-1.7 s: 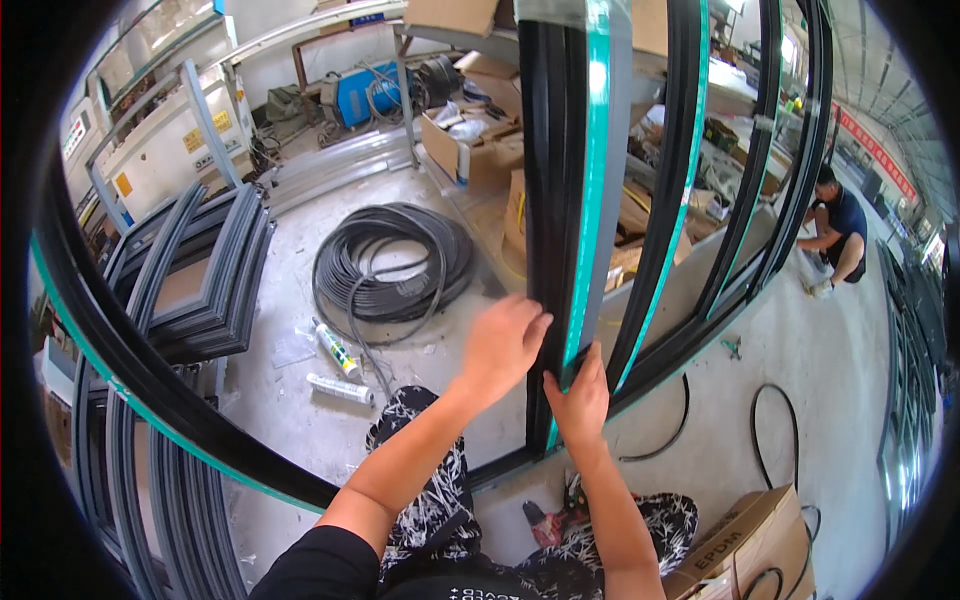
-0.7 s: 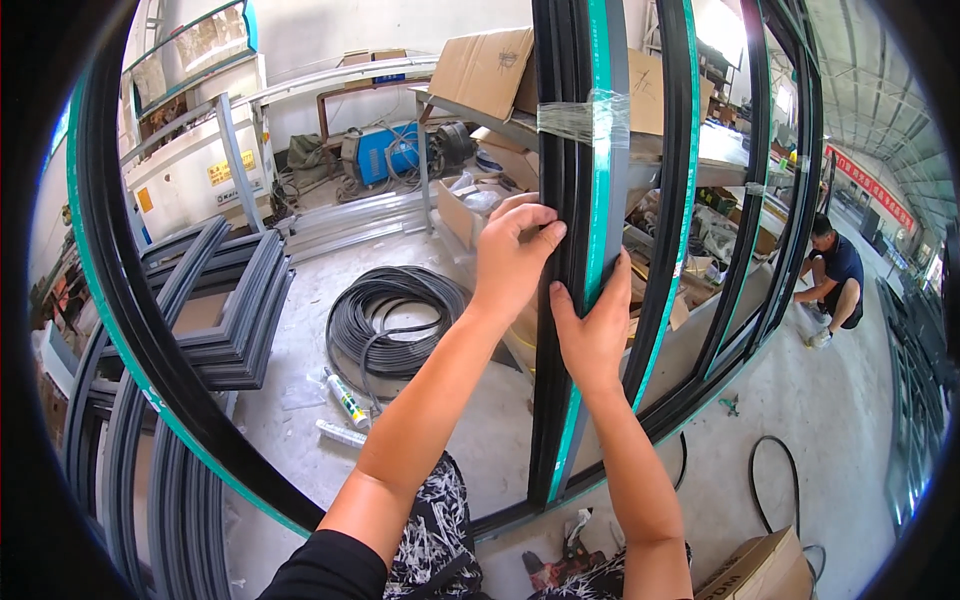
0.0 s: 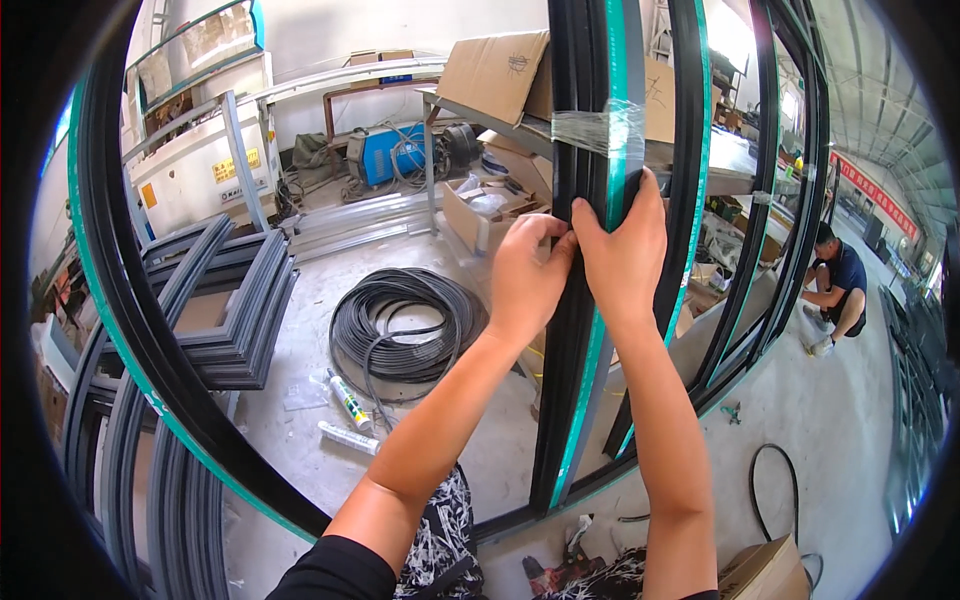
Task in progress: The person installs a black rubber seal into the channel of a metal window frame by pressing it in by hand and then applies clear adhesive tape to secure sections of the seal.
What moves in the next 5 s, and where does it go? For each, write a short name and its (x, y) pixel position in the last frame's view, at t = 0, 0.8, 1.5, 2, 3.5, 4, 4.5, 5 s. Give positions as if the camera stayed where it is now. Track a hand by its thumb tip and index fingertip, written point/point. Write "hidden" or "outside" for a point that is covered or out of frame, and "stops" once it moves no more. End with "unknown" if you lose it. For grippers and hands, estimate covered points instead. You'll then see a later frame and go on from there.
black rubber seal strip: (571, 237) (579, 243) (586, 260) (584, 264) (585, 206) (592, 190) (592, 194) (597, 188)
left hand: (569, 238)/(561, 233) (575, 267)/(567, 252) (581, 268)/(595, 264) (583, 282)/(595, 269) (568, 115)/(558, 105) (587, 94)/(577, 93) (591, 94)/(576, 97) (594, 99)/(580, 99)
right hand: (583, 209)/(646, 174) (590, 215)/(648, 182) (589, 255)/(650, 204) (590, 268)/(652, 210) (623, 91)/(674, 57) (602, 68)/(626, 66) (601, 74)/(625, 67) (600, 68)/(637, 71)

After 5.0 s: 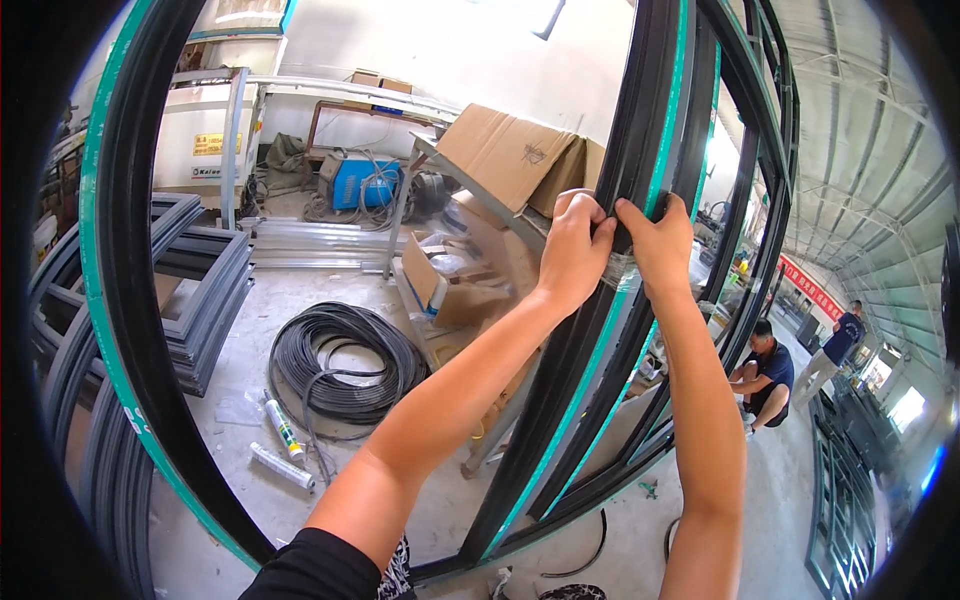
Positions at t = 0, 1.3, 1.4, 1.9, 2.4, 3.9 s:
black rubber seal strip: (591, 300) (605, 284) (605, 287) (595, 291) (592, 299) (602, 301)
left hand: (610, 227)/(599, 224) (622, 219)/(627, 222) (619, 225)/(624, 226) (604, 260)/(612, 251) (599, 277)/(607, 277) (609, 296)/(616, 287)
right hand: (623, 202)/(647, 207) (650, 100)/(678, 122) (646, 110)/(677, 127) (622, 191)/(681, 167) (618, 233)/(675, 192) (629, 179)/(676, 161)

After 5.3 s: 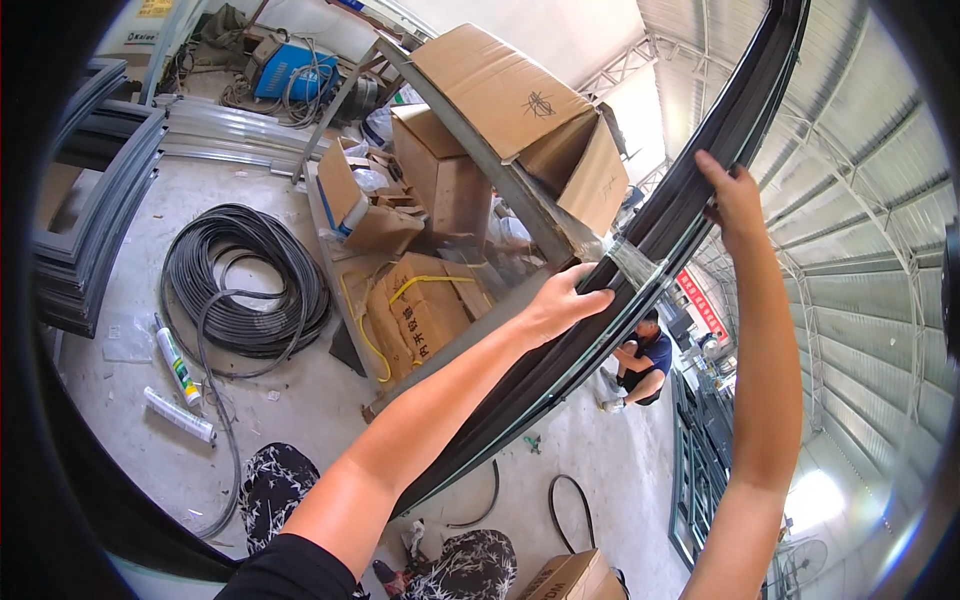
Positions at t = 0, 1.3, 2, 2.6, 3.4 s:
black rubber seal strip: (607, 292) (591, 285) (580, 290) (524, 362) (464, 394)
left hand: (613, 294)/(610, 275) (595, 265)/(603, 277) (597, 263)/(593, 270) (501, 398)/(497, 384) (415, 461)/(406, 455)
right hand: (697, 153)/(706, 163) (633, 235)/(686, 224) (662, 238)/(685, 229) (550, 324)/(616, 310) (490, 389)/(568, 369)

